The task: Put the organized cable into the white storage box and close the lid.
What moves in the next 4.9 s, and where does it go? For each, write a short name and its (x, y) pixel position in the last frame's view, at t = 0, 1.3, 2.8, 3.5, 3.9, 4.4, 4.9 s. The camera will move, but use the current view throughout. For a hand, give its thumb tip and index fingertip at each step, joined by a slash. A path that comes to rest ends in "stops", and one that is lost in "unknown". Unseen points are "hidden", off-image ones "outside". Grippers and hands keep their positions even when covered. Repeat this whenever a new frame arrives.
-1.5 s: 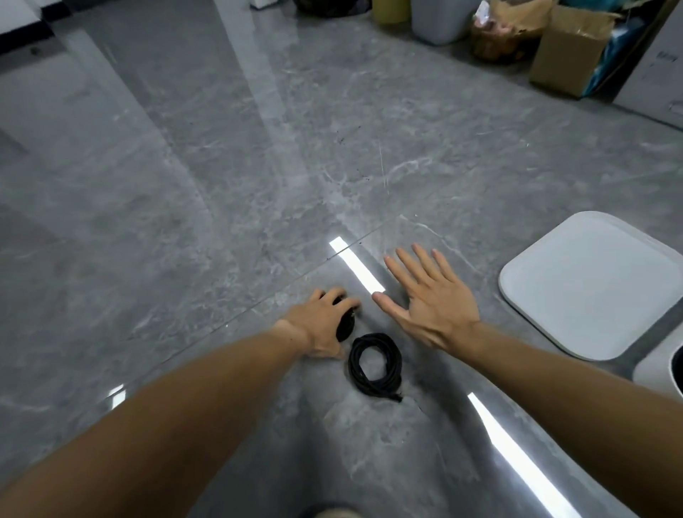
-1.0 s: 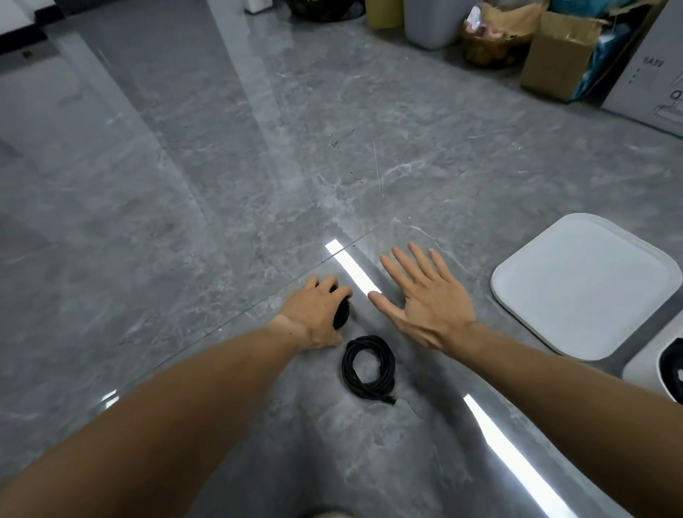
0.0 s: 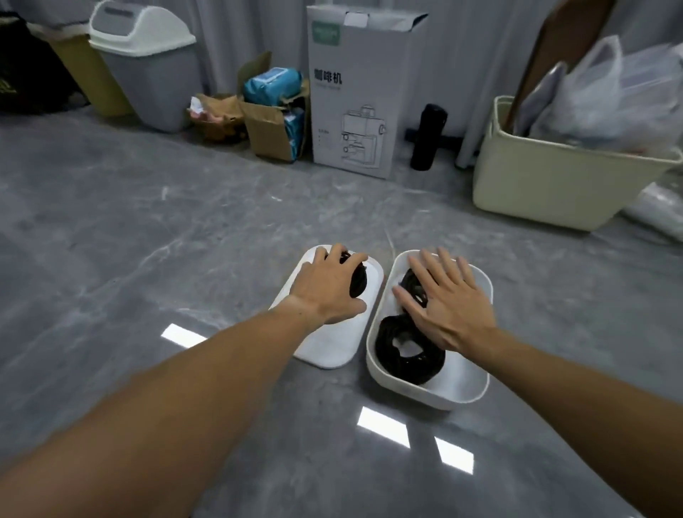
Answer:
coiled black cable: (351, 273) (429, 282) (423, 293) stops
coiled black cable: (154, 501) (154, 501) (154, 501) (154, 501) (154, 501) (164, 497) (195, 409)
left hand: (359, 300)/(363, 254) (436, 291)/(447, 258) (438, 318)/(437, 268) (252, 346)/(244, 302) (196, 442)/(192, 384) outside/(200, 443) (216, 434)/(213, 396)
right hand: (401, 290)/(411, 251) (455, 309)/(465, 275) (433, 304)/(453, 264) (277, 332)/(291, 284) (204, 415)/(224, 356) (195, 423)/(204, 353) (229, 388)/(237, 326)

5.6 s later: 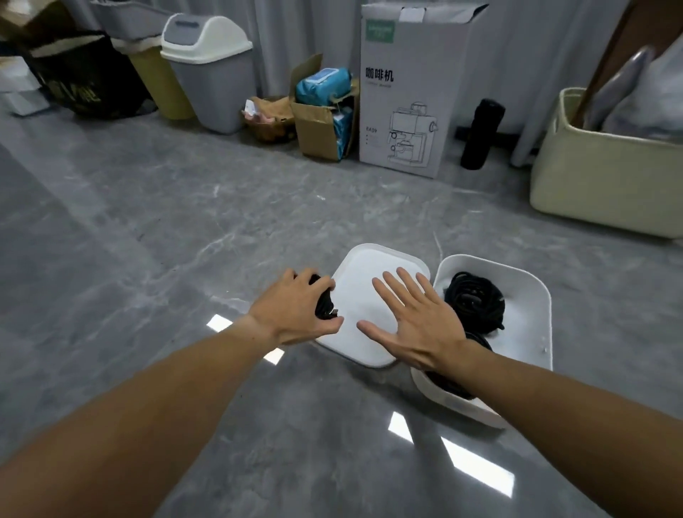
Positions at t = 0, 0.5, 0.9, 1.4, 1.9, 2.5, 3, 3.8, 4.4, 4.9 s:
coiled black cable: (321, 299) (416, 297) (458, 333) (464, 365) (458, 367) stops
left hand: (343, 318)/(331, 288) (445, 324)/(435, 280) (477, 360)/(491, 301) (473, 382)/(502, 327) (486, 381)/(500, 331) (495, 354)/(479, 297) (498, 352)/(490, 294) (495, 341)/(475, 285) (501, 321)/(492, 281) (503, 329)/(491, 280)
right hand: (362, 320)/(375, 273) (472, 293)/(491, 255) (507, 300)/(522, 264) (513, 307)/(528, 272) (512, 303)/(518, 269) (502, 310)/(508, 296) (503, 306)/(515, 281) (482, 302)/(488, 275) (500, 309)/(499, 287) (513, 310)/(501, 281)

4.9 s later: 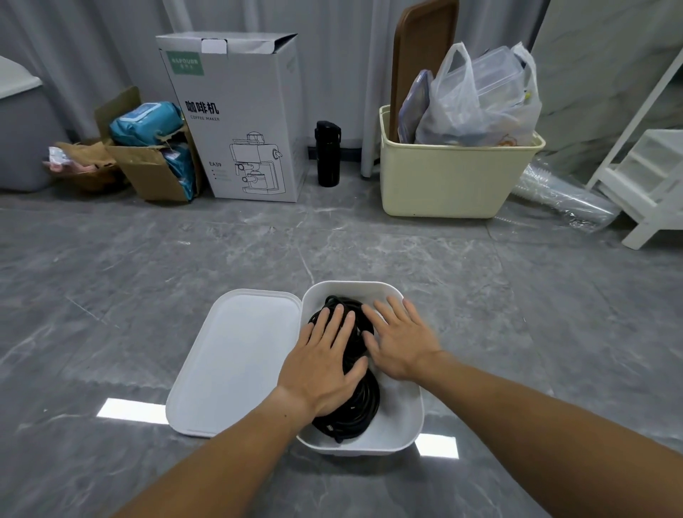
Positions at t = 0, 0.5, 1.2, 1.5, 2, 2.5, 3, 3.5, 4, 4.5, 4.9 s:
white plastic box lid: (237, 361) (237, 361) (237, 361) (237, 361) (237, 361) (226, 359) (191, 346) (175, 276) (254, 282) (321, 320) (354, 347)
left hand: (366, 355)/(350, 305) (369, 366)/(347, 318) (256, 352)/(239, 307) (216, 358)/(195, 324) (216, 367)/(200, 339) (193, 351)/(180, 344) (122, 347)/(144, 323) (72, 250)/(120, 259) (219, 277)/(229, 271) (305, 302)/(278, 282) (342, 336)/(318, 309)
right hand: (370, 333)/(363, 299) (362, 323)/(362, 291) (298, 328)/(302, 294) (240, 349)/(258, 308) (237, 361)/(275, 330) (247, 335)/(284, 319) (263, 332)/(258, 328) (263, 273)/(255, 265) (329, 297)/(317, 293) (328, 299)/(360, 289) (371, 324)/(400, 318)

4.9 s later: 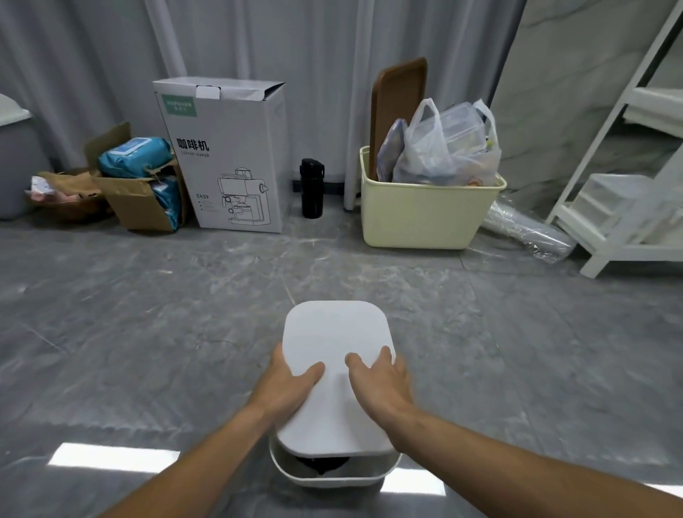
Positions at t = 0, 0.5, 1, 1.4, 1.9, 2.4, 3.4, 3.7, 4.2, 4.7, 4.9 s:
white plastic box lid: (337, 375) (336, 387) (336, 388) (338, 387) (340, 394) (338, 396) (338, 398) stops
left hand: (325, 365)/(302, 339) (321, 386)/(312, 357) (308, 353)/(286, 320) (325, 329)/(313, 301) (336, 324)/(327, 309) (334, 333)/(325, 308) (317, 339)/(298, 315) (317, 341)/(295, 317) (324, 342)/(320, 314) (333, 344)/(319, 315) (330, 345)/(318, 314)
right hand: (354, 352)/(381, 346) (363, 360)/(388, 351) (372, 342)/(389, 329) (365, 323)/(372, 305) (358, 319)/(362, 310) (358, 322)/(361, 308) (381, 346)/(375, 335) (380, 344)/(373, 333) (358, 336)/(364, 314) (356, 341)/(364, 314) (353, 342)/(364, 314)

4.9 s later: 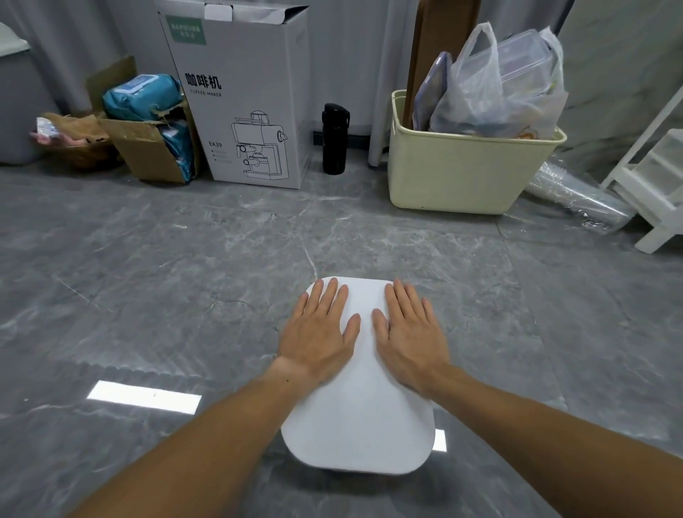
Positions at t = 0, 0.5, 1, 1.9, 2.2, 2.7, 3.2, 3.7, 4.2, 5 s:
left hand: (353, 312)/(341, 278) (354, 322)/(342, 285) (354, 328)/(342, 286) (347, 338)/(334, 296) (347, 334)/(334, 296) (343, 298)/(329, 274) (349, 306)/(327, 275) (332, 318)/(316, 284) (331, 321)/(315, 286) (337, 335)/(319, 294)
right hand: (379, 310)/(392, 281) (379, 333)/(388, 292) (376, 334)/(387, 292) (379, 346)/(387, 299) (376, 344)/(385, 300) (381, 303)/(389, 281) (373, 302)/(387, 284) (397, 314)/(406, 283) (395, 317)/(405, 285) (385, 342)/(397, 297)

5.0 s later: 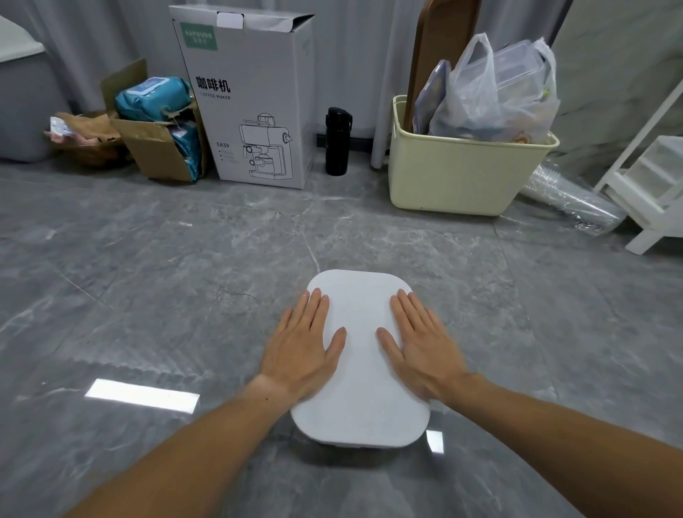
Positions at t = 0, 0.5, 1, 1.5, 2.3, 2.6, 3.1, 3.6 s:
left hand: (340, 324)/(322, 287) (340, 321)/(321, 285) (352, 352)/(334, 305) (345, 357)/(329, 308) (342, 363)/(324, 327) (337, 329)/(319, 297) (341, 319)/(320, 297) (343, 299)/(326, 277)
right hand: (384, 331)/(396, 291) (376, 324)/(392, 288) (367, 367)/(375, 315) (365, 367)/(383, 313) (381, 369)/(400, 323) (386, 332)/(395, 306) (385, 313)/(399, 316) (388, 295)/(395, 299)

